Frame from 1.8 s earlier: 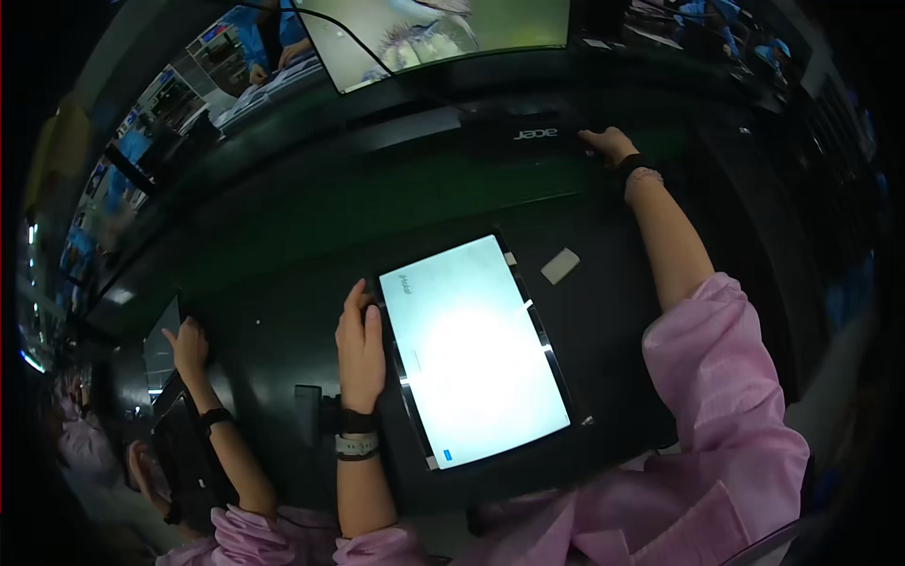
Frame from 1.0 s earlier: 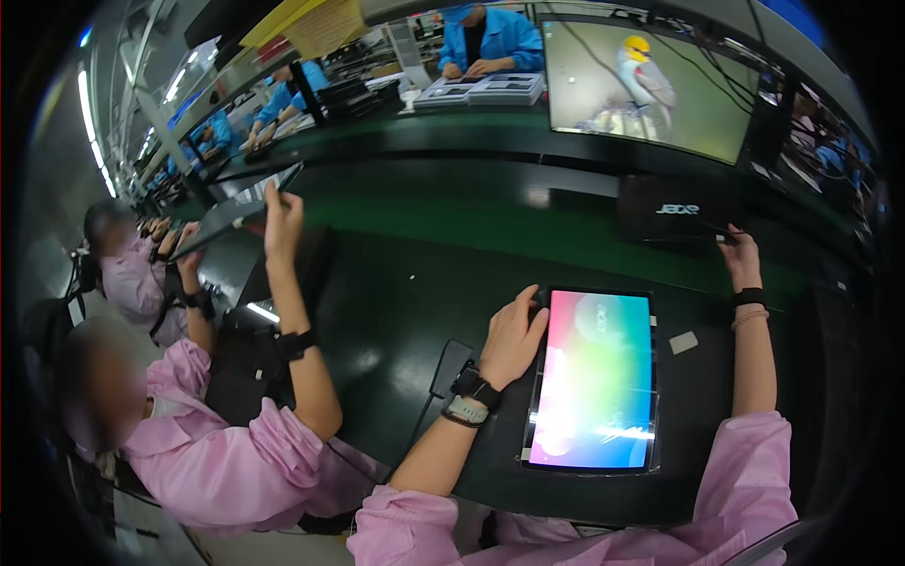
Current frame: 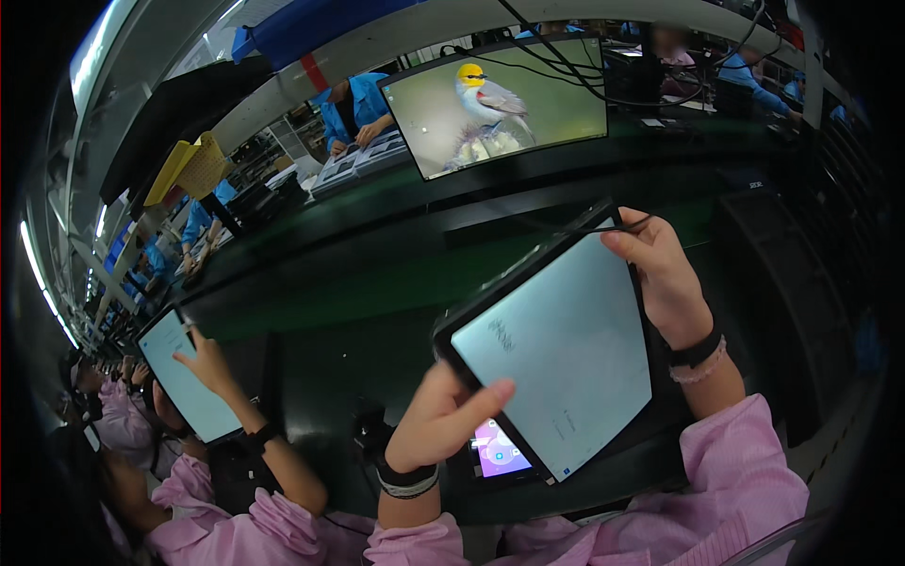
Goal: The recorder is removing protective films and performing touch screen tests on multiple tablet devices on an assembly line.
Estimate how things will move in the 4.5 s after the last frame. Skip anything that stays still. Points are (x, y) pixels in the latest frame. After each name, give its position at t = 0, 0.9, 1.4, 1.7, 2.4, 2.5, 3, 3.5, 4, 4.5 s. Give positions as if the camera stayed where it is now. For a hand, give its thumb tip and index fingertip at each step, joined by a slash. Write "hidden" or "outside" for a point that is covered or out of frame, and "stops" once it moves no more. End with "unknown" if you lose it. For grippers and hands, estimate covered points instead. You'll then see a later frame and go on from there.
dark gray Acer tablet: (559, 347) (613, 306) (621, 310) (623, 327) (619, 321) (622, 321) (785, 319) (747, 330) (681, 281) (660, 332)
clear protective film: hidden hidden hidden hidden hidden hidden (685, 331) (670, 301) (688, 251) (656, 323)
left hand: (497, 384)/(497, 321) (501, 369)/(484, 366) (532, 380)/(511, 365) (553, 373)/(549, 356) (526, 339)/(522, 318) (524, 340)/(524, 329) (596, 381)/(588, 383) (563, 387)/(556, 388) (548, 406)/(533, 361) (583, 361)/(598, 334)
right hand: (604, 230)/(599, 227) (675, 213)/(666, 261) (678, 203)/(664, 251) (661, 207)/(665, 263) (661, 203)/(665, 258) (659, 206)/(668, 258) (764, 268)/(739, 284) (768, 258)/(723, 275) (734, 240)/(730, 248) (714, 302)/(706, 284)

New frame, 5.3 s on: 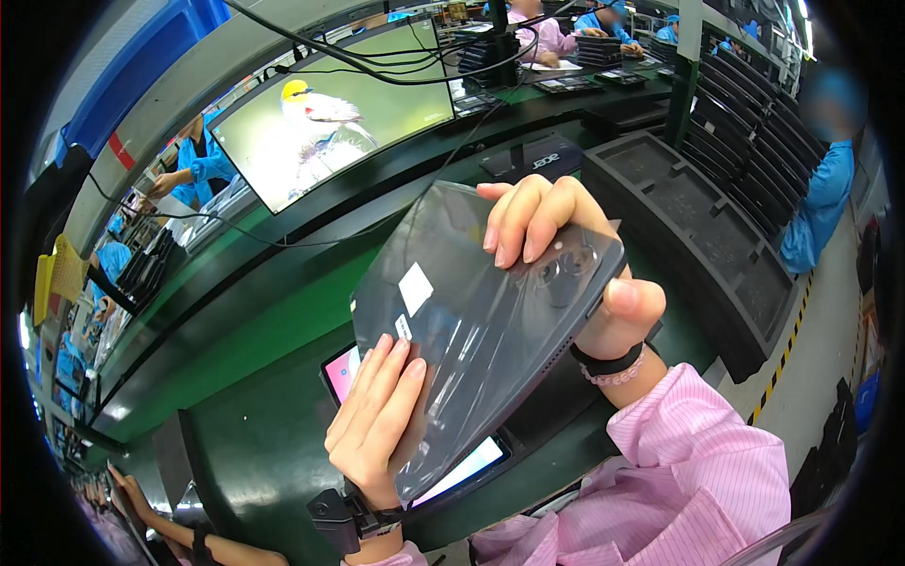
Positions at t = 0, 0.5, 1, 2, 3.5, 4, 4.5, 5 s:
dark gray Acer tablet: (474, 325) (404, 321) (432, 297) (320, 322) (260, 370) (415, 299) (388, 289) (378, 305)
clear protective film: (467, 325) (402, 284) hidden hidden (388, 292) (457, 316) (468, 246) (474, 304)
left hand: (420, 376)/(416, 359) (350, 415)/(311, 397) (339, 351)/(358, 325) (280, 337)/(300, 329) (340, 359)/(346, 368) (340, 341)/(359, 333) (308, 335)/(340, 316) (312, 351)/(333, 328)
right hand: (631, 302)/(540, 252) (554, 304)/(534, 253) (503, 236)/(501, 245) (425, 400)/(444, 377) (473, 252)/(471, 274) (511, 200)/(512, 234) (436, 386)/(382, 368) (428, 441)/(415, 455)

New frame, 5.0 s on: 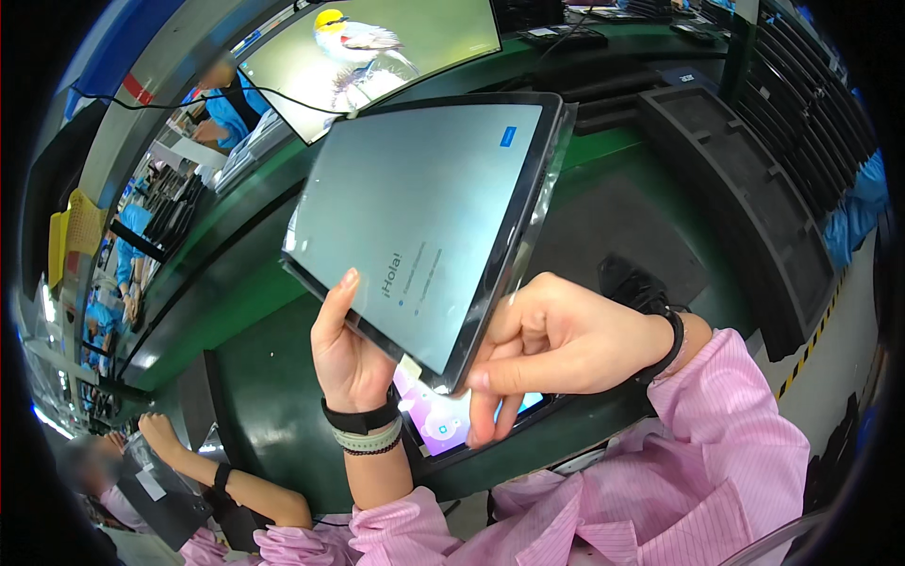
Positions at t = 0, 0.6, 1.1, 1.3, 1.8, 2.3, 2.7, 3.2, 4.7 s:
dark gray Acer tablet: (424, 226) (396, 261) (419, 245) (447, 255) (591, 266) (569, 275) stops
left hand: (348, 275)/(372, 251) (323, 286)/(357, 252) (342, 299)/(365, 243) (381, 289)/(387, 257) (337, 317)/(362, 269) (257, 323)/(286, 281) (227, 315)/(250, 281) (237, 314)/(263, 285) (229, 317)/(245, 288)
right hand: (477, 378)/(459, 394) (641, 125)/(564, 88) (495, 206)/(453, 170) (526, 205)/(499, 159) (626, 229)/(610, 208) (608, 249)/(585, 233) (519, 219)/(503, 213) (619, 229)/(590, 168) (603, 333)/(555, 237)

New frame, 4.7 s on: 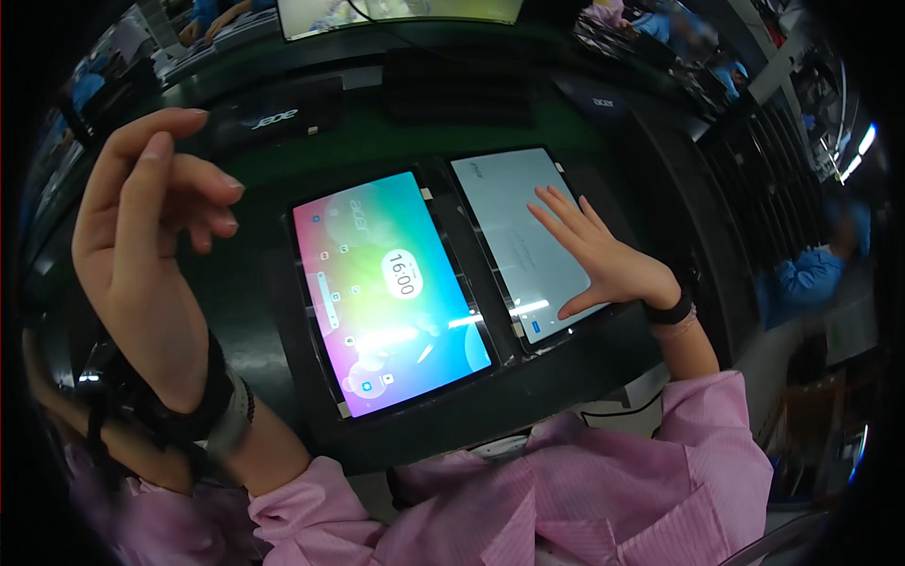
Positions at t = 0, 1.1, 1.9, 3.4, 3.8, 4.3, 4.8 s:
right hand: (556, 310)/(538, 200) (522, 181)/(475, 169) (538, 244)/(520, 192) (566, 174)/(536, 129) (597, 212)/(596, 176) (600, 216)/(599, 180) (462, 391)/(435, 362)

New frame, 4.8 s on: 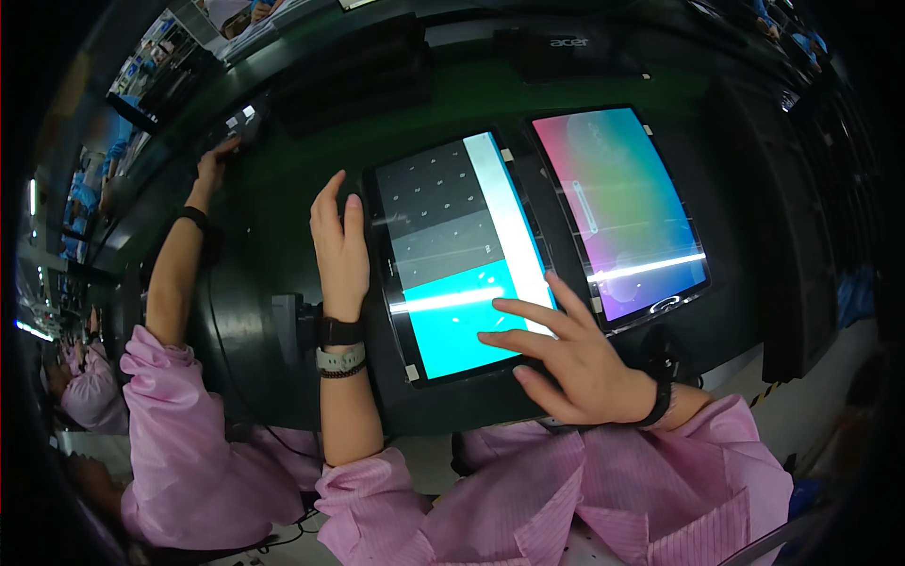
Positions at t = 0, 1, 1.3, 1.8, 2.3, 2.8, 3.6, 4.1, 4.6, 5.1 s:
left hand: (355, 199)/(343, 173) (350, 201)/(346, 186) (352, 201)/(344, 185) (359, 203)/(348, 186) (362, 202)/(347, 184) (359, 203)/(346, 184) (354, 205)/(347, 189) (347, 207)/(346, 194) (348, 208)/(349, 196) (339, 210)/(346, 200)
right hand: (528, 365)/(503, 335) (510, 362)/(488, 329) (540, 178)/(502, 159) (503, 147)/(465, 147) (525, 349)/(485, 335) (512, 372)/(480, 354) (684, 289)/(668, 273) (634, 201)/(619, 167) (603, 144)/(586, 96) (670, 156)/(672, 120)

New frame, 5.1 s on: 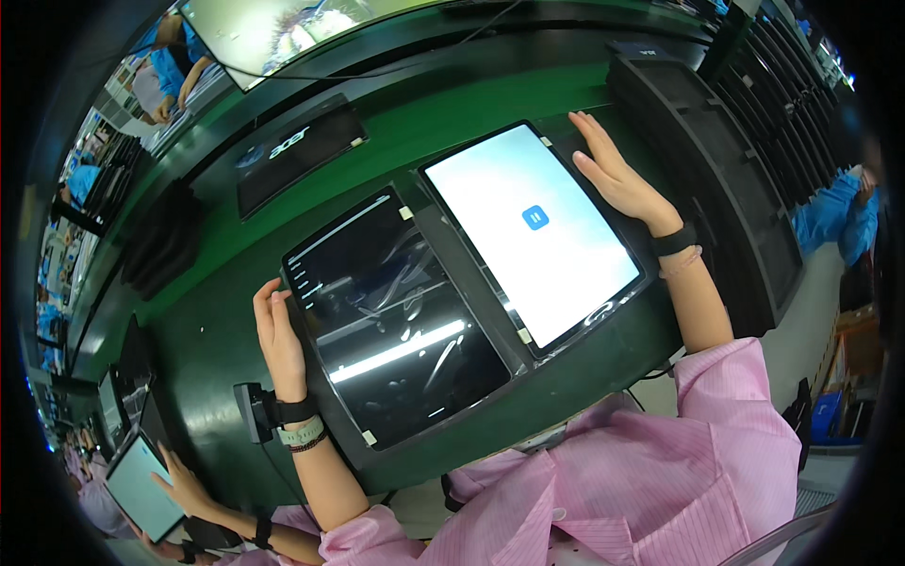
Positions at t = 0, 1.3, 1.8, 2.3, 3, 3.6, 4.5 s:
right hand: (579, 158)/(576, 120) (610, 311)/(597, 308) (603, 312)/(586, 311) (564, 160)/(543, 150) (600, 161)/(563, 148) (619, 305)/(595, 307) (662, 257)/(666, 212)

